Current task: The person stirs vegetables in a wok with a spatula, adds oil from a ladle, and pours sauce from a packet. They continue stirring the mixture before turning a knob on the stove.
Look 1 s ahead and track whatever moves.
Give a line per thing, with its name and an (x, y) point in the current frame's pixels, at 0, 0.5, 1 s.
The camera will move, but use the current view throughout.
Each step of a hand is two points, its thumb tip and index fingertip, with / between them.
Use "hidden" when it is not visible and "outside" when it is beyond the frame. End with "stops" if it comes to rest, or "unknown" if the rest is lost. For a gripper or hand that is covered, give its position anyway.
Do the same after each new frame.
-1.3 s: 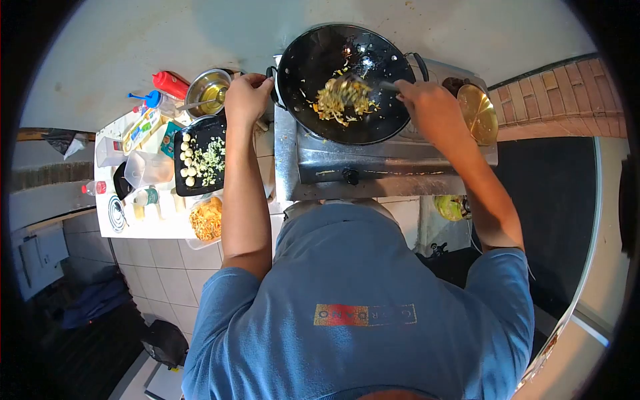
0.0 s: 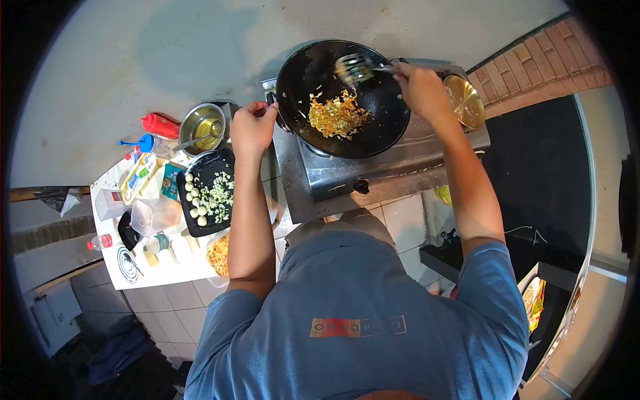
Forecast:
metal slotted spatula: (378, 68) (394, 104) (405, 125)
left hand: (275, 102)/(265, 104) (270, 109)/(260, 112) (354, 188)/(343, 195)
right hand: (398, 74)/(399, 67) (423, 122)/(421, 108) (424, 163)/(424, 137)

